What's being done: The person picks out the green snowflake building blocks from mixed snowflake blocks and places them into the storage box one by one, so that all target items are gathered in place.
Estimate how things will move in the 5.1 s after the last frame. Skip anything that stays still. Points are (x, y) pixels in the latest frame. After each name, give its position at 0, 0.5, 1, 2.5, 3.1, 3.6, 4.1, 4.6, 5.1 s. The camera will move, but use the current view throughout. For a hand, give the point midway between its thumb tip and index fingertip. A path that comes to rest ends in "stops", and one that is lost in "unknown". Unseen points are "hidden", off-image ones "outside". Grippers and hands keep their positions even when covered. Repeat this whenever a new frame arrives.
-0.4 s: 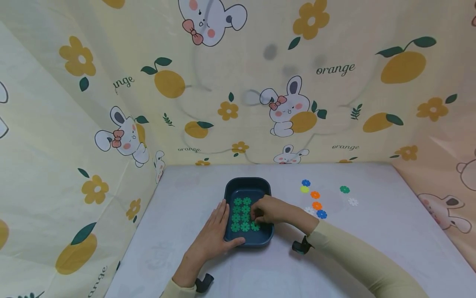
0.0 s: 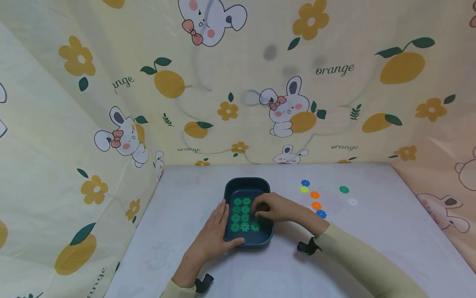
green snowflake block: (344, 190) (344, 190) hidden (344, 189) (334, 190) (316, 186) (299, 188) (280, 191) (265, 200)
right hand: (259, 213) (285, 196) (318, 187) (350, 190) (340, 187) (322, 185) (306, 186) (286, 189) (270, 198)

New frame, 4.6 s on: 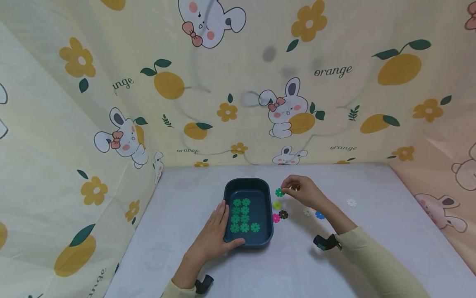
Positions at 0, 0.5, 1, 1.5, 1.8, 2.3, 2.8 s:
green snowflake block: (280, 192) (265, 201) (256, 206) (253, 212) (252, 214) (254, 218) (254, 219)
right hand: (286, 190) (270, 199) (262, 203) (257, 209) (256, 211) stops

